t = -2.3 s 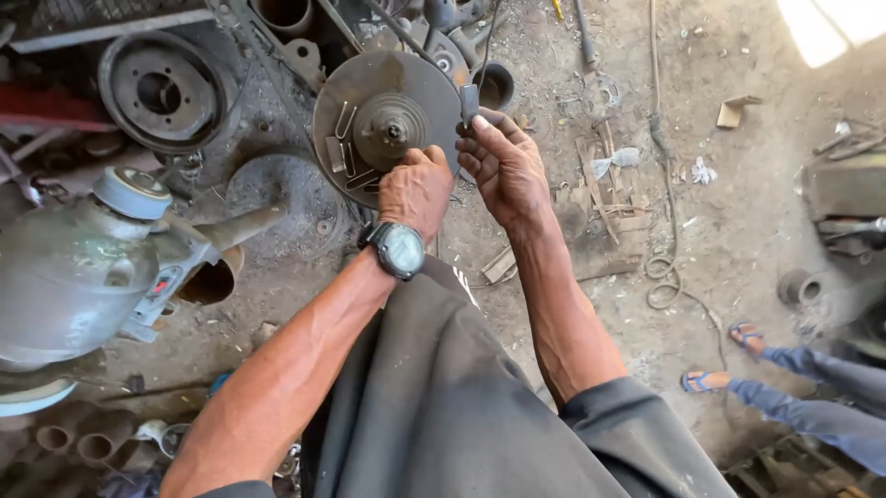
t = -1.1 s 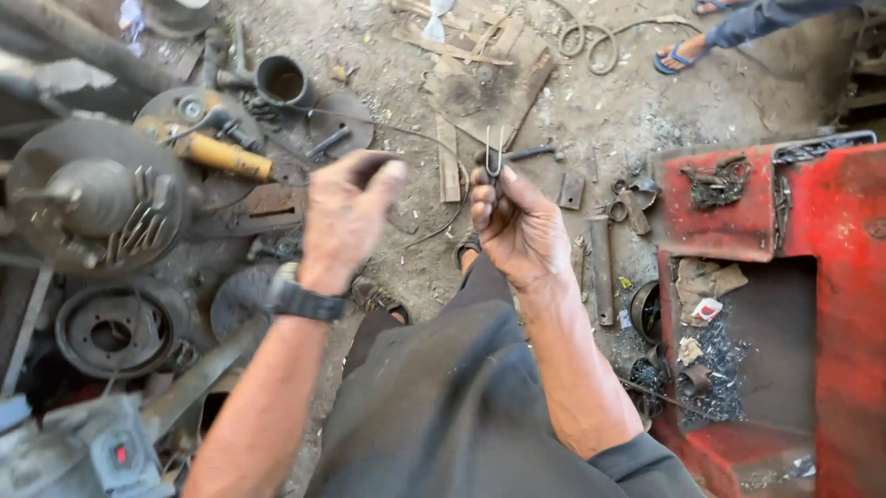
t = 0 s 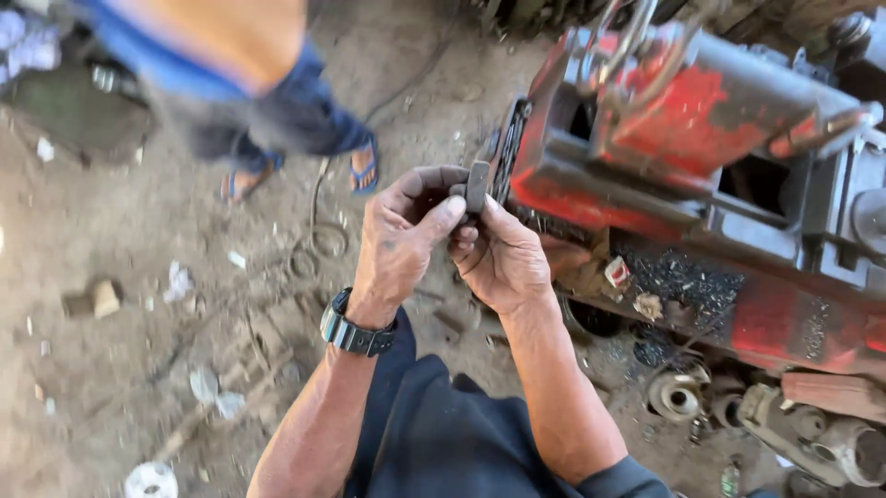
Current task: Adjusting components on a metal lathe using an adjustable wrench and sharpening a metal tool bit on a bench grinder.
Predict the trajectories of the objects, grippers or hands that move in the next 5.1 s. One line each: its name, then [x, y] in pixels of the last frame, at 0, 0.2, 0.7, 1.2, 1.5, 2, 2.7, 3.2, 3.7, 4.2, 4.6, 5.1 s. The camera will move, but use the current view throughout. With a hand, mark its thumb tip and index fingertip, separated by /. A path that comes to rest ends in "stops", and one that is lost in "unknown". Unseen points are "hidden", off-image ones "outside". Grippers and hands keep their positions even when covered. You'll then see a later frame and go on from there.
U-shaped metal clip: [478, 187] [476, 16] outside outside outside outside outside outside outside [862, 51] [873, 50] outside
ball crank handle with dial: hidden hidden hidden [879, 27] [879, 27] [879, 27] [879, 27] [844, 35] [840, 34] [823, 36] [841, 36] [861, 28]
left hand: [469, 204]/[468, 181] outside outside outside outside outside outside outside outside [882, 40]/outside outside outside
right hand: [489, 204]/[465, 199] [487, 49]/[460, 40] outside outside outside outside outside/[876, 44] [883, 31]/[867, 31] [876, 35]/[874, 29] [822, 36]/[822, 31] [877, 44]/[880, 31] [870, 12]/[863, 10]

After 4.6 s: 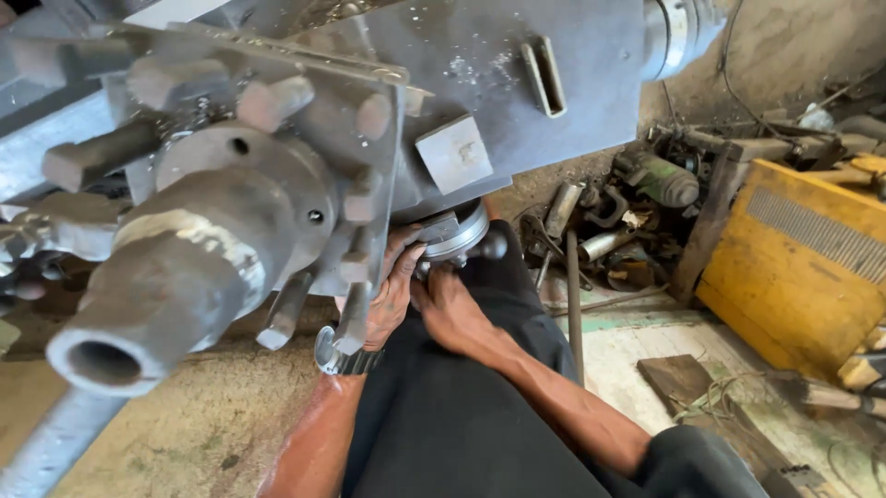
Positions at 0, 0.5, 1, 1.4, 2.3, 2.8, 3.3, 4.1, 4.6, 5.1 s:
adjustable wrench: hidden outside outside outside outside outside [194, 125] [400, 330] [526, 275] [546, 224]
ball crank handle with dial: [458, 257] [465, 262] [463, 258] [459, 264] [461, 260] [456, 261] [464, 255] [469, 247] stops
left hand: [403, 237]/[412, 213] [428, 242]/[423, 225] [428, 241]/[420, 229] [429, 237]/[424, 226] [348, 263]/[340, 267] [22, 177]/[14, 163] unknown
right hand: [409, 279]/[419, 295] [483, 276]/[484, 281] [485, 253]/[487, 263] [452, 299]/[456, 313] [497, 272]/[467, 235] [438, 282]/[474, 264] [451, 266]/[489, 249] [411, 339]/[424, 327] [516, 252]/[515, 266] [518, 219]/[529, 231]

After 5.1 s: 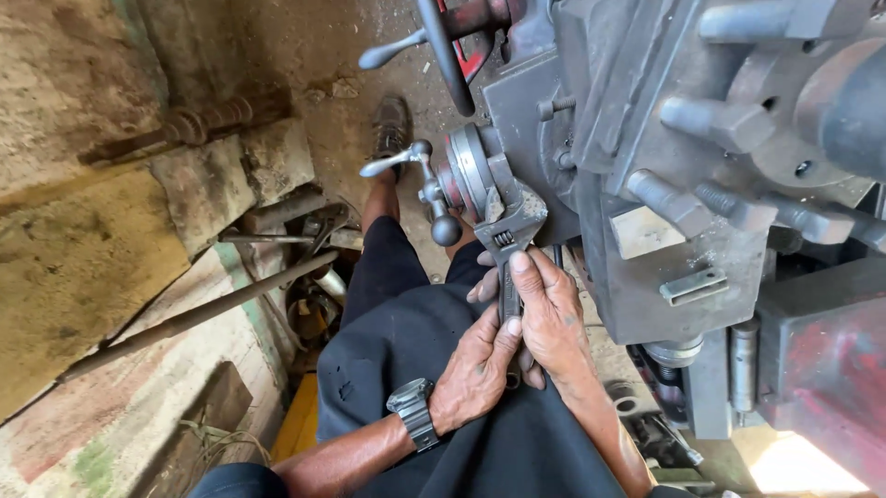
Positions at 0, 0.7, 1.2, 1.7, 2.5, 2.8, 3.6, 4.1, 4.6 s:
adjustable wrench: [508, 277] [503, 275] [497, 273] [502, 273] [488, 326] [492, 326] [511, 314] [507, 288] [513, 286]
left hand: [521, 320]/[532, 328] [511, 319]/[511, 353] [495, 320]/[492, 348] [507, 309]/[511, 339] [491, 370]/[480, 371] [513, 383]/[502, 386] [556, 406]/[540, 388] [544, 362]/[541, 353] [538, 354]/[539, 344]
right hand: [520, 254]/[483, 258] [511, 253]/[479, 260] [498, 251]/[476, 269] [501, 254]/[476, 264] [486, 321]/[470, 308] [491, 325]/[472, 310] [512, 312]/[491, 299] [510, 284]/[489, 279] [509, 295]/[489, 294]

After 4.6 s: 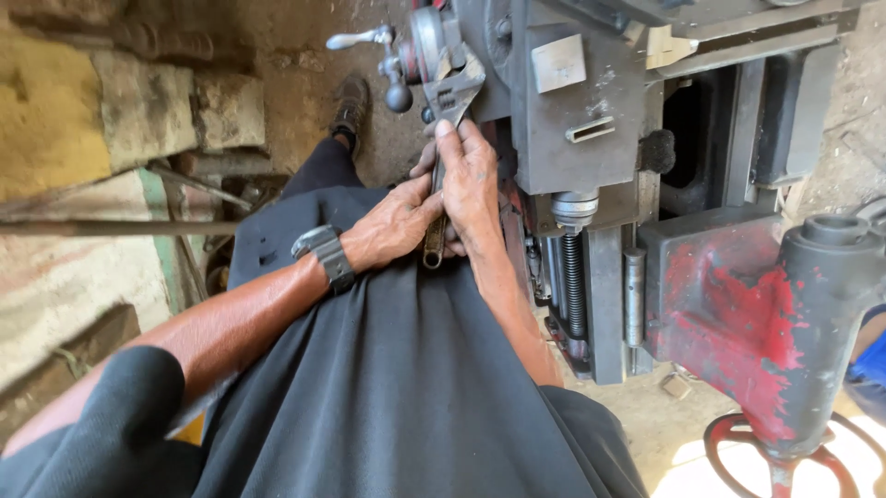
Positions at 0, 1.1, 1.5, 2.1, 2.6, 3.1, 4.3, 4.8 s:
U-shaped metal clip: [454, 44] [454, 44] [447, 35] [442, 28] [409, 39] [447, 88] [575, 177] [573, 181]
adjustable wrench: [444, 155] [552, 173] [552, 173] [552, 173] [552, 173] [552, 173] [507, 134] [524, 136]
ball crank handle with dial: [392, 66] [392, 66] [379, 87] [361, 95] [392, 52] stops
left hand: [460, 198]/[462, 205] [356, 45]/[357, 6] [366, 66]/[378, 43] [362, 133]/[370, 132] outside [429, 67]/[452, 60] [445, 136]/[450, 121] [475, 132]/[486, 122]
right hand: [440, 126]/[422, 137] [433, 108]/[438, 106] [454, 30]/[453, 53] [451, 18]/[451, 36] [382, 23]/[437, 38] [455, 91]/[467, 98] [575, 185]/[598, 186] [573, 182]/[593, 184]

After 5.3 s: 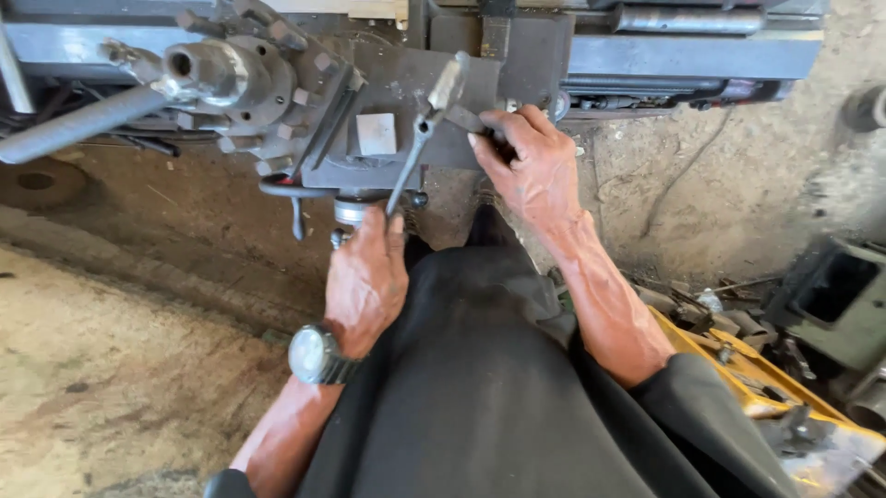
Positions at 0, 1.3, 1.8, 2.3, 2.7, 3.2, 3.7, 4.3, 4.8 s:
U-shaped metal clip: [467, 120] [466, 110] [464, 115] [482, 129] [467, 112] [460, 123] [459, 124] [463, 135] [479, 138]
adjustable wrench: [414, 149] [384, 150] [380, 152] [426, 161] [399, 140] [377, 154] [380, 160] [428, 164] [419, 187]
left hand: [398, 221]/[397, 213] [375, 214]/[386, 218] [371, 218]/[371, 243] [397, 233]/[391, 219] [381, 220]/[378, 236] [368, 221]/[371, 247] [368, 227]/[367, 251] [401, 236]/[392, 226] [392, 246]/[384, 235]

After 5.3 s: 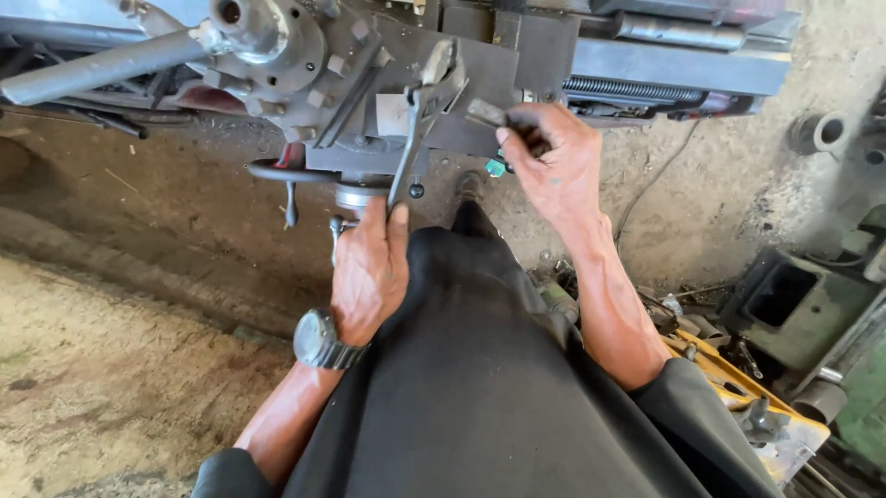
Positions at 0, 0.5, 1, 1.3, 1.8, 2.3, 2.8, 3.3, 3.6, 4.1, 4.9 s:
U-shaped metal clip: [487, 115] [498, 99] [491, 110] [490, 112] [492, 108] [494, 110] [499, 115] [497, 124] [489, 118] [525, 111] hidden
adjustable wrench: [414, 142] [425, 98] [427, 97] [453, 160] [441, 135] [429, 133] [423, 99] [453, 151] [437, 143] [431, 93] [428, 113]
left hand: [398, 208]/[398, 211] [420, 154]/[419, 157] [418, 168]/[414, 155] [416, 215]/[419, 195] [412, 206]/[408, 204] [412, 199]/[410, 205] [423, 149]/[433, 159] [418, 209]/[420, 194] [411, 208]/[408, 202] [423, 151]/[422, 161] [399, 159]/[385, 110]
right hand: [505, 130]/[508, 118] [517, 116]/[517, 112] [505, 124]/[510, 110] [503, 130]/[509, 118] [502, 128]/[506, 116] [511, 134]/[511, 124] [515, 133]/[519, 122] [507, 135]/[510, 121] [506, 134]/[510, 119] [528, 130]/[548, 125] [438, 115]/[471, 103]

